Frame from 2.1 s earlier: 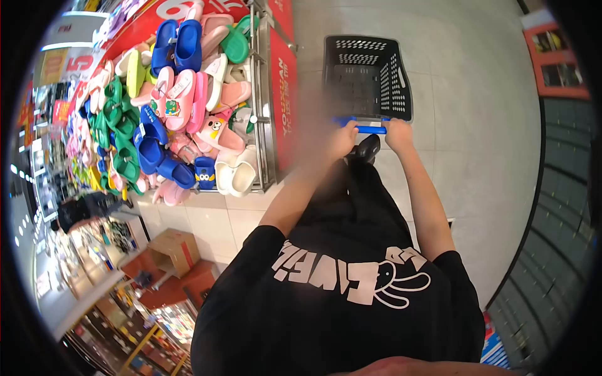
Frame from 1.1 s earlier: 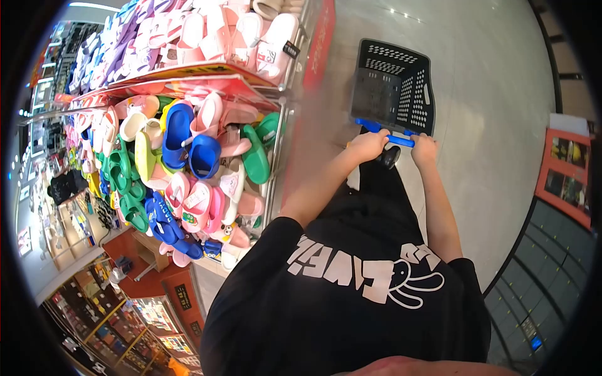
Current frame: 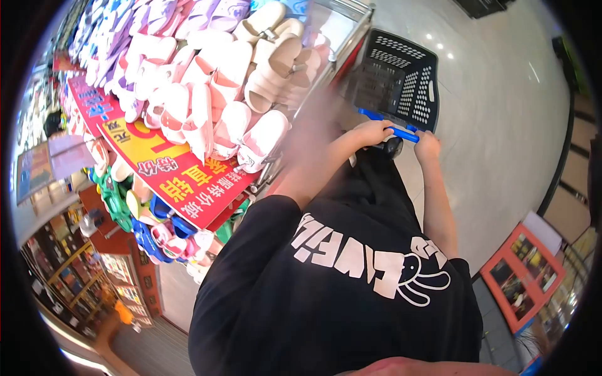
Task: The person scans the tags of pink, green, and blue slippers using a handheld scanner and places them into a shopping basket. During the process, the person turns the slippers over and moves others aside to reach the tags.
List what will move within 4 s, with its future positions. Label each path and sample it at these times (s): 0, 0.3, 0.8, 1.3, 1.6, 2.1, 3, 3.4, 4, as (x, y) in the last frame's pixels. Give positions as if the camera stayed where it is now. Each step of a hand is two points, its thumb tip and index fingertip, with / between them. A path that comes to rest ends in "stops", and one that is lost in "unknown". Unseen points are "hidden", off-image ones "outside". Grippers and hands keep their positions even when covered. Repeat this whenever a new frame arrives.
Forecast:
black shopping basket with blue handle: (393, 83) (395, 75) (384, 77) (379, 71) stops
black handheld barcode scanner: (392, 147) (383, 128) (308, 179) (278, 206) (274, 209) (247, 225) (262, 221) (263, 224) (272, 214)
pale pink slippers with cartoon print and black tag: (249, 134) (249, 134) (249, 134) (249, 134) (246, 139) (247, 123) (248, 144) (243, 154) hidden
left hand: (392, 130)/(393, 127) (369, 118)/(372, 116) (299, 187)/(305, 179) (269, 215)/(273, 206) (263, 215)/(268, 206) (232, 215)/(237, 205) (243, 212)/(246, 188) (252, 215)/(251, 195) (261, 211)/(255, 190)
right hand: (422, 139)/(417, 134) (422, 120)/(418, 116) (388, 105)/(387, 98) (235, 146)/(224, 147) (240, 144)/(237, 148) (243, 128)/(235, 127) (246, 158)/(236, 152) (248, 163)/(237, 156) unknown

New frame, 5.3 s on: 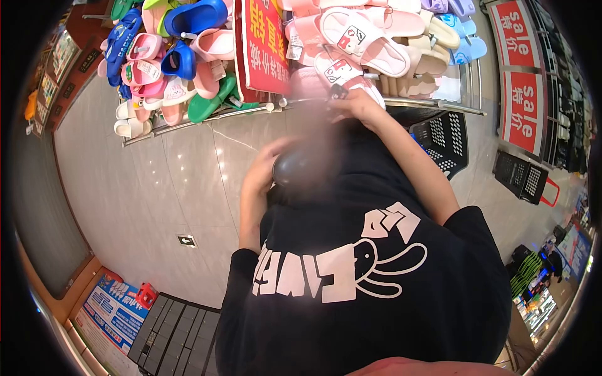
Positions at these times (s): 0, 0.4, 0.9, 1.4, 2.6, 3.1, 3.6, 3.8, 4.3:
black handheld barcode scanner: (299, 166) (333, 145) (347, 129) (346, 134) (335, 129) (305, 144) (315, 142) (316, 144) (423, 145)
pale pink slippers with cartoon print and black tag: (356, 58) (356, 58) (356, 58) (356, 58) (356, 58) (358, 62) (362, 58) (370, 59) (482, 178)
left hand: (295, 154)/(305, 140) (313, 138)/(322, 125) (330, 121)/(340, 121) (334, 124)/(331, 130) (335, 148)/(332, 142) (305, 160)/(302, 154) (314, 161)/(310, 157) (319, 168)/(315, 165) (420, 172)/(427, 128)
right hand: (331, 102)/(329, 107) (343, 89)/(335, 86) (341, 102)/(332, 101) (346, 93)/(337, 93) (345, 89)/(337, 88) (359, 74)/(366, 61) (362, 64)/(365, 55) (369, 67)/(372, 61) (467, 161)/(462, 148)

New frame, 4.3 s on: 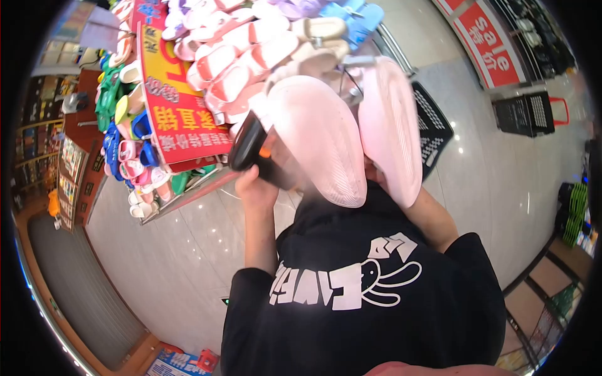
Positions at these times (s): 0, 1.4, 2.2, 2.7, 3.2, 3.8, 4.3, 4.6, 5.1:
black shopping basket with blue handle: (433, 127) (433, 127) (419, 126) (417, 123) (431, 84) (425, 48) (422, 48) (422, 50) (426, 47)
black handheld barcode scanner: (252, 147) (383, 140) (388, 134) (399, 142) (405, 107) (439, 91) (419, 108) (407, 103) (338, 91)
pale pink slippers with cartoon print and black tag: (350, 136) (408, 124) (414, 52) stops
left hand: (252, 169)/(262, 130) (385, 145)/(385, 144) (392, 142)/(388, 141) (402, 154)/(392, 148) (407, 122)/(399, 117) (447, 102)/(434, 100) (431, 116)/(428, 124) (418, 110)/(416, 119) (351, 100)/(352, 111)
right hand: (340, 130)/(332, 121) (400, 129)/(402, 127) (398, 158)/(397, 160) (422, 178)/(421, 175) (460, 127)/(456, 123) (465, 66)/(460, 64) (465, 60)/(462, 56) (468, 60)/(466, 59) (427, 53)/(429, 51)

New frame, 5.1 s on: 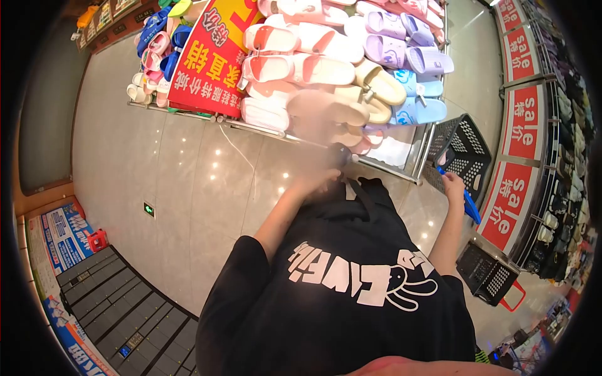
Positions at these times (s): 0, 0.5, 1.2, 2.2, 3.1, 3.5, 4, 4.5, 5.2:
black handheld barcode scanner: (337, 157) (317, 146) (310, 133) (305, 137) (388, 194) (353, 192) (334, 203) (358, 204) (304, 159)
pink slippers with ribbed soles and white tag: (377, 29) (377, 29) (362, 37) hidden hidden hidden hidden hidden (381, 100)
left hand: (338, 174)/(333, 179) (319, 159)/(319, 155) (317, 148)/(315, 147) (315, 149)/(316, 144) (366, 208)/(388, 180) (342, 220)/(355, 167) (324, 229)/(333, 189) (342, 234)/(355, 201) (302, 187)/(312, 166)
right hand: (444, 179)/(448, 178) (388, 123)/(390, 121) (338, 39)/(338, 33) unknown

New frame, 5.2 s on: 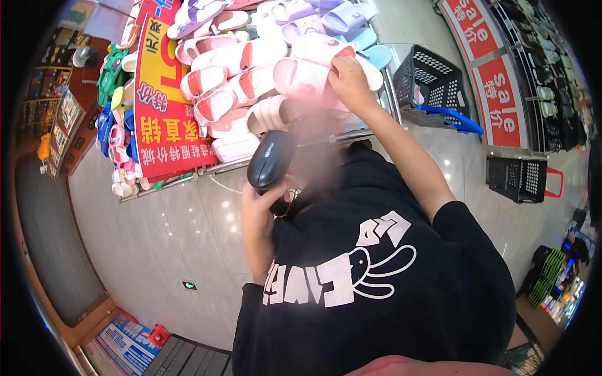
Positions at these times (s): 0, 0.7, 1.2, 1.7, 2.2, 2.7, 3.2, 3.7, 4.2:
black shopping basket with blue handle: (433, 89) (433, 89) (433, 89) (433, 89) (433, 89) (433, 89) (433, 89) (433, 89) (450, 81)
black handheld barcode scanner: (271, 161) (269, 148) (288, 143) (291, 154) (325, 134) (430, 116) (431, 116) (446, 104) (452, 99)
pink slippers with ribbed soles and white tag: (325, 75) (321, 97) (322, 101) (327, 99) (390, 92) (468, 93) (438, 105) (441, 75) (441, 75)
left hand: (283, 186)/(283, 163) (279, 172)/(282, 154) (293, 166)/(296, 155) (299, 176)/(300, 162) (335, 156)/(336, 144) (438, 125)/(431, 123) (442, 122)/(436, 126) (456, 110)/(451, 114) (460, 108)/(451, 101)
right hand: (332, 72)/(336, 71) (341, 98)/(340, 88) (342, 104)/(338, 92) (340, 96)/(339, 93) (400, 91)/(399, 89) (472, 90)/(473, 92) (440, 101)/(439, 103) (442, 101)/(442, 104) (475, 120)/(469, 118)

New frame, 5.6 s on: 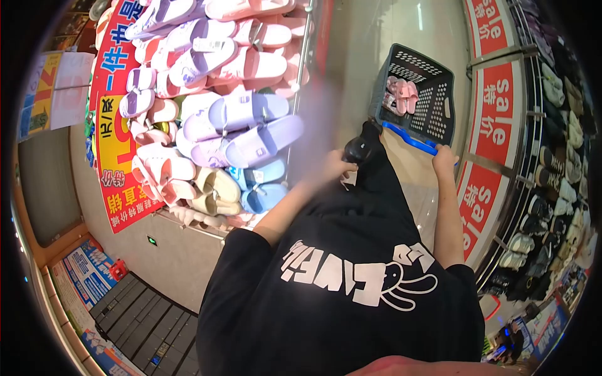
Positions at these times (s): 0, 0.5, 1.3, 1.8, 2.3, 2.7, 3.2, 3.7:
black shopping basket with blue handle: (416, 97) (427, 34) (419, 0) outside stops
black handheld barcode scanner: (357, 150) (361, 66) outside outside outside outside outside outside
left hand: (356, 168)/(355, 161) (365, 77)/(362, 73) outside outside outside outside outside outside
right hand: (441, 153)/(436, 148) (455, 70)/(452, 67) (461, 28)/(460, 30) outside outside outside outside outside

